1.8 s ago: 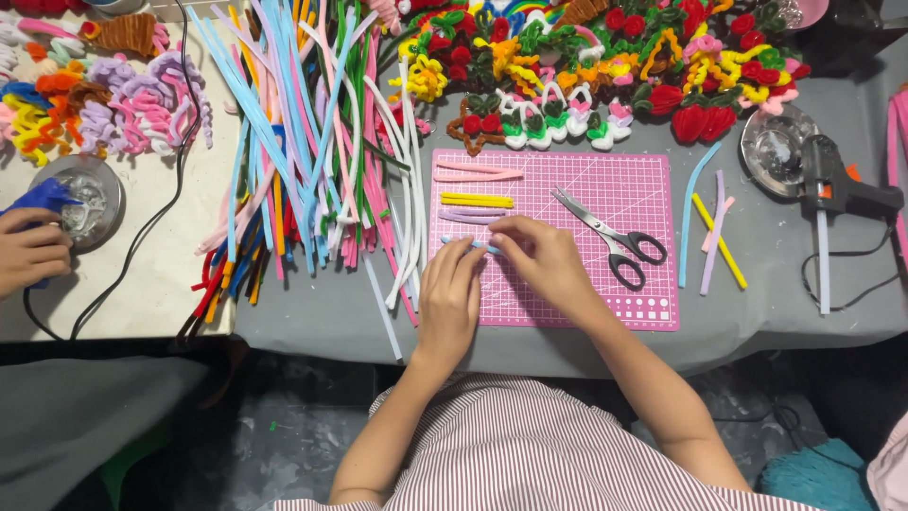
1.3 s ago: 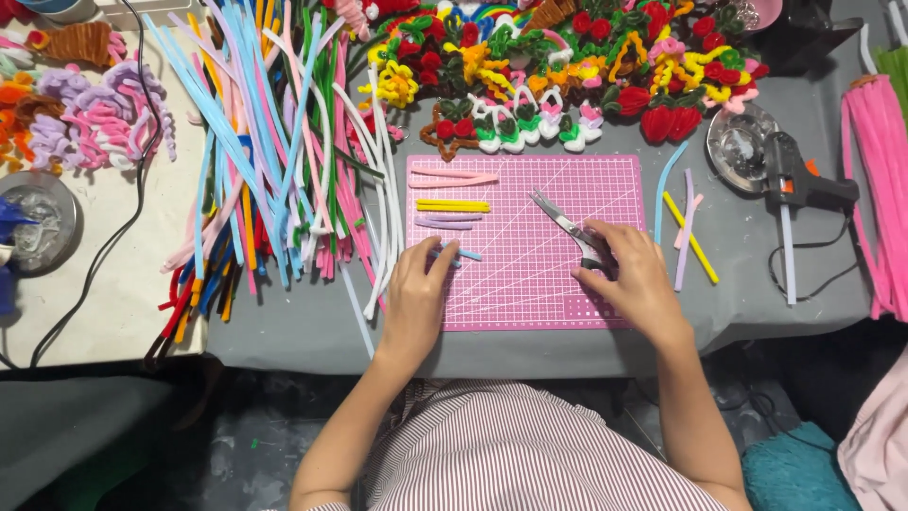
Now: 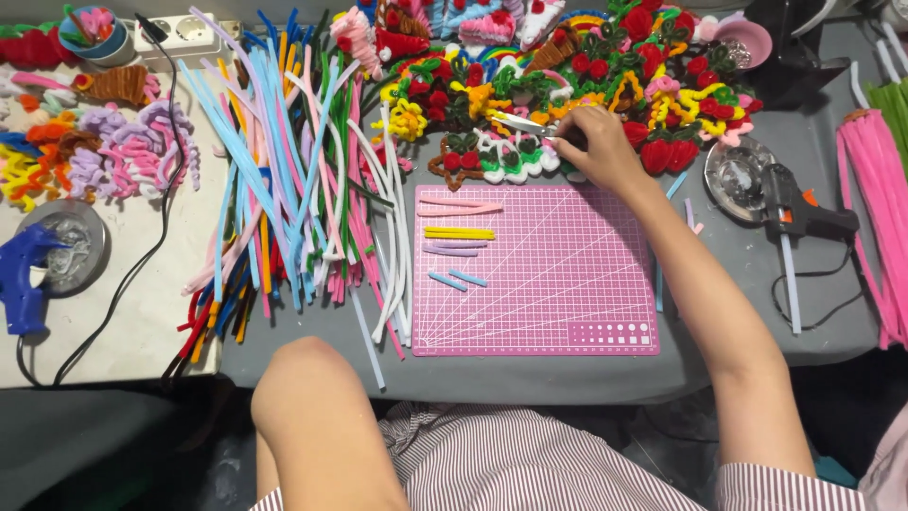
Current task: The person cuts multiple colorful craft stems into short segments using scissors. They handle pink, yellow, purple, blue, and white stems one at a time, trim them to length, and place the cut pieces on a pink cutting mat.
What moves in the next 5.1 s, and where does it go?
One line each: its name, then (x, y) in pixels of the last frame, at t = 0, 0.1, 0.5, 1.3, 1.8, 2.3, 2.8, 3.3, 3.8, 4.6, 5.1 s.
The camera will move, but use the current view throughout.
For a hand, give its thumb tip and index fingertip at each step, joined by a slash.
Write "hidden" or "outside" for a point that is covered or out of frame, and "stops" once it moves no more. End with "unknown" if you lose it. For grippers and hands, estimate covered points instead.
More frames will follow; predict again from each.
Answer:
white craft stem: hidden hidden (386, 261) (381, 238) (439, 233) (462, 263) (544, 305) (539, 323) (493, 293) (504, 304) (501, 188)
right hand: (553, 145)/(560, 136) (557, 150)/(563, 133) (562, 224)/(564, 211) (574, 257)/(571, 245) (547, 296)/(526, 271) (583, 289)/(583, 278) (665, 251)/(644, 234) (535, 285)/(563, 289) (510, 324)/(530, 277) (549, 288)/(540, 274) (592, 156)/(592, 141)

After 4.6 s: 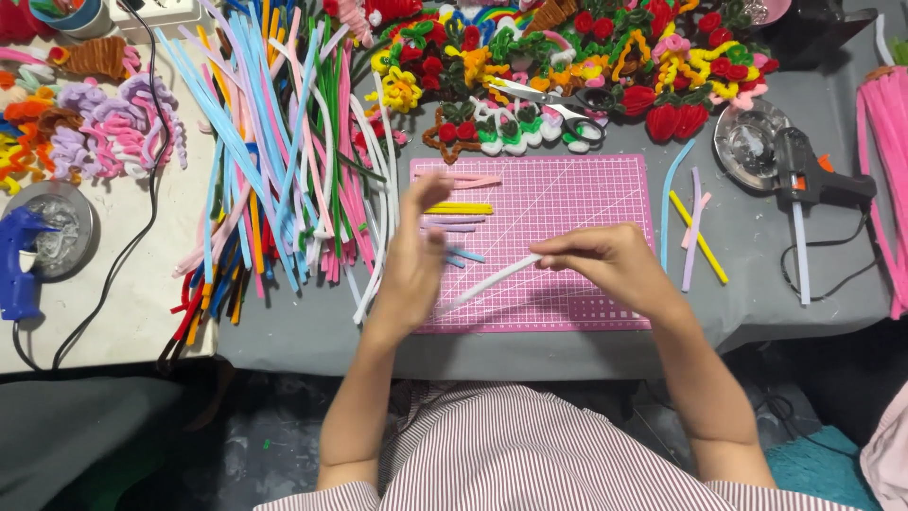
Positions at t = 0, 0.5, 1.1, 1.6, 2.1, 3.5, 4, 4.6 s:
black-handled scissors: (550, 104) (548, 100) (584, 219) (541, 208) (548, 222) (572, 198) stops
white craft stem: (497, 278) (492, 156) (488, 162) (524, 193) (518, 187) (546, 208) (527, 233) (509, 217)
left hand: (437, 235)/(439, 173) (490, 171)/(513, 180) (486, 181)/(504, 185) (518, 214)/(523, 215) (509, 198)/(520, 212) (509, 199)/(516, 193) (529, 224)/(531, 209) (521, 212)/(522, 199)
right hand: (543, 261)/(533, 246) (590, 122)/(591, 107) (611, 272)/(535, 228) (604, 237)/(510, 260) (533, 253)/(537, 264) (598, 212)/(586, 195) (536, 225)/(549, 220) (521, 231)/(525, 212)

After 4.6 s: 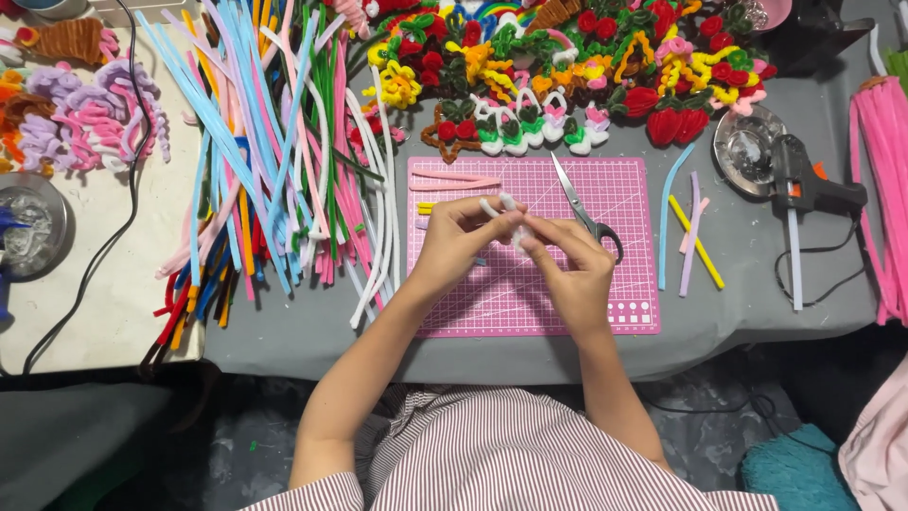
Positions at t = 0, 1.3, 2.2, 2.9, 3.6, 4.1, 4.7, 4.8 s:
black-handled scissors: (580, 214) (577, 226) (560, 285) (555, 237) (558, 241) (554, 232) (626, 254) (647, 255)
white craft stem: (511, 221) (517, 191) (526, 185) (532, 215) (532, 219) (532, 212) (507, 179) (494, 171)
left hand: (524, 217)/(524, 203) (499, 196)/(489, 181) (496, 200)/(481, 198) (511, 223)/(500, 225) (510, 222)/(501, 225) (508, 224)/(502, 225) (484, 190)/(477, 181) (467, 184)/(461, 176)
right hand: (523, 236)/(527, 217) (564, 259)/(593, 266) (629, 374)/(521, 349) (622, 313)/(514, 311) (620, 309)/(513, 315) (603, 287)/(524, 311) (581, 274)/(590, 251) (606, 281)/(627, 263)

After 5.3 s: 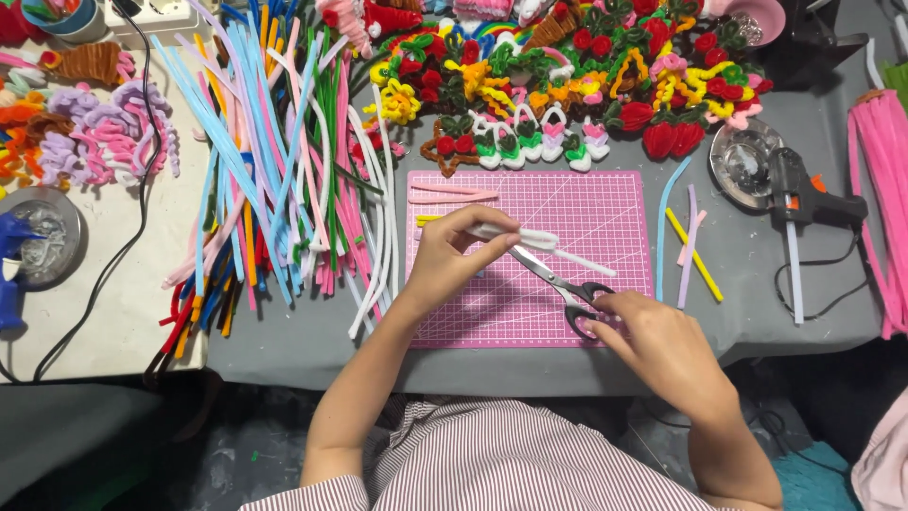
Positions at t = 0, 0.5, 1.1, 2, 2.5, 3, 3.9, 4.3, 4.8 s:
black-handled scissors: (560, 287) (531, 269) (531, 269) (531, 269) (531, 269) (531, 269) (584, 286) (545, 307) (532, 252)
white craft stem: (533, 238) (510, 239) (502, 236) (515, 234) (525, 224) (513, 223) (472, 185) (495, 207) (520, 234)
short white stem piece: hidden (542, 215) (579, 206) stops
short white stem piece: hidden (546, 216) (586, 206) stops
left hand: (518, 241)/(518, 223) (509, 236)/(499, 198) (487, 204)/(480, 186) (511, 235)/(510, 223) (520, 246)/(519, 205) (499, 231)/(497, 195) (477, 199)/(500, 205) (495, 220)/(508, 225) (514, 250)/(521, 255)
right hand: (593, 328)/(596, 310) (552, 233)/(546, 219) (547, 266)/(552, 243) (515, 228)/(521, 209) (557, 214)/(553, 207) (546, 232)/(542, 230) (611, 318)/(619, 295) (589, 381)/(493, 342) (586, 306)/(502, 313)

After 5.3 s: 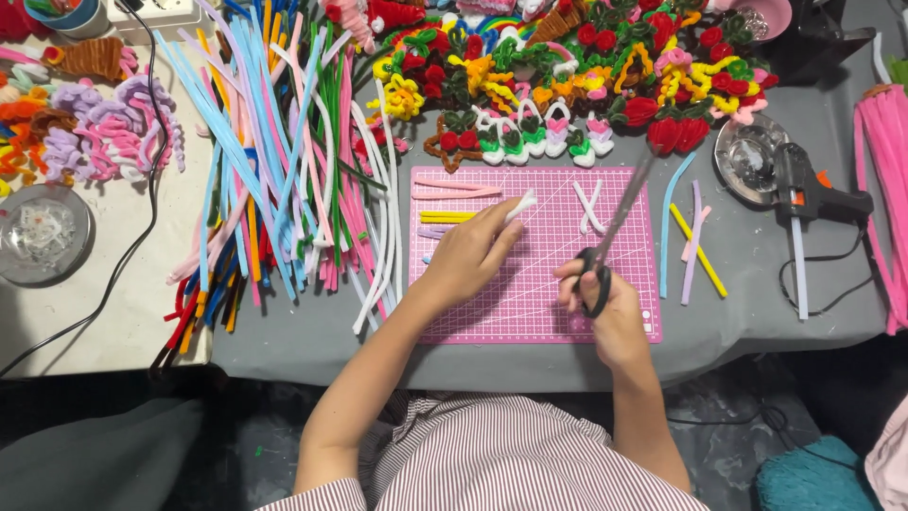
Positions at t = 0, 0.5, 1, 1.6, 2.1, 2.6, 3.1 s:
black-handled scissors: (604, 244) (651, 281) (589, 285) (580, 282) stops
white craft stem: (522, 206) (569, 199) (580, 217) (567, 205) (571, 211) stops
short white stem piece: (525, 202) (566, 200) (576, 214) (561, 203) (556, 209) stops
left hand: (520, 228)/(525, 204) (564, 247)/(572, 214) (565, 201)/(567, 203) (453, 226)/(464, 208) (390, 216)/(384, 206) (366, 227)/(352, 224) (385, 235)/(372, 241)
right hand: (585, 271)/(556, 274) (627, 287)/(623, 281) (608, 325)/(626, 308) (579, 223)/(583, 213) (604, 200)/(608, 185) (606, 283)/(610, 280) (615, 298)/(614, 293)

